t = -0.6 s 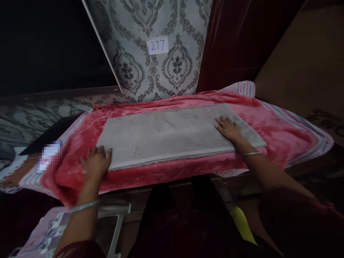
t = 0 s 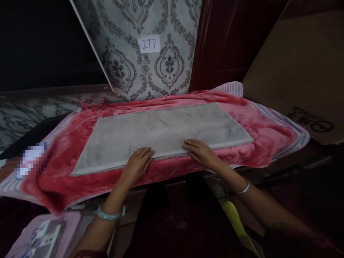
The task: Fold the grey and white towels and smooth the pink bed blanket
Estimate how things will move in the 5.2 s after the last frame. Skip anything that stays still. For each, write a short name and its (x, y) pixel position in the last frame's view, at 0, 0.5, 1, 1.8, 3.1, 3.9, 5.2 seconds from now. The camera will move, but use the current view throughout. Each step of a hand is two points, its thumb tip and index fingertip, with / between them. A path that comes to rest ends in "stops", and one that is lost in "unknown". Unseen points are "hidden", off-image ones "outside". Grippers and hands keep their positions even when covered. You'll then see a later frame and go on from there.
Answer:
left hand: (151, 159)/(155, 152) (147, 159)/(152, 157) (124, 165)/(126, 167) (155, 146)/(153, 136) (130, 154)/(124, 146) (114, 128)/(108, 125) (127, 123)/(125, 119)
right hand: (188, 152)/(181, 147) (190, 152)/(184, 152) (207, 150)/(202, 150) (173, 149)/(168, 139) (157, 145)/(153, 137) (154, 142)/(150, 135) unknown

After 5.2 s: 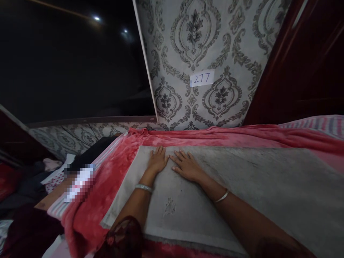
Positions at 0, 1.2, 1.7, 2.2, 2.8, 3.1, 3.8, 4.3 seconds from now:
left hand: (167, 155)/(165, 148) (166, 152)/(163, 145) (153, 147)/(147, 145) (174, 169)/(175, 157) (171, 185)/(167, 172) (219, 213)/(211, 188) (155, 193)/(148, 178) (137, 201)/(129, 190)

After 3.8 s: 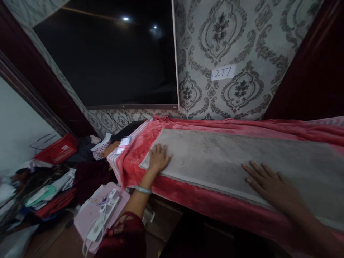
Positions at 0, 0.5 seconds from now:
left hand: (172, 154)/(168, 146) (160, 158)/(154, 152)

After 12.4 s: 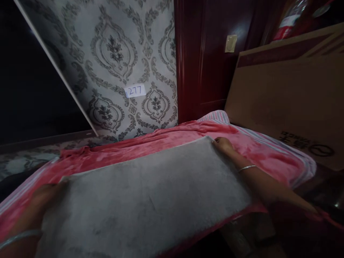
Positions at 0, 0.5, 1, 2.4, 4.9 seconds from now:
grey towel: (150, 197) (159, 198) (163, 202) (166, 193) (160, 199)
right hand: (212, 142)/(213, 143) (213, 141)/(213, 142) (209, 141)/(211, 139) (216, 161)/(215, 154) (221, 166)/(219, 157)

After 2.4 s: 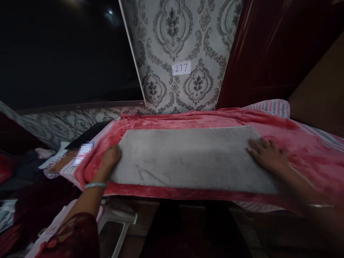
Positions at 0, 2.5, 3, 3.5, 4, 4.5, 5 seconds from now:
grey towel: (191, 158) (186, 158) (214, 155) (209, 157) (213, 160) stops
left hand: (120, 150)/(118, 148) (121, 140)/(126, 140) (208, 154)/(209, 147) unknown
right hand: (249, 146)/(251, 141) (253, 153)/(255, 145) (210, 143)/(201, 145) (203, 146)/(200, 139) (209, 147)/(205, 140) unknown

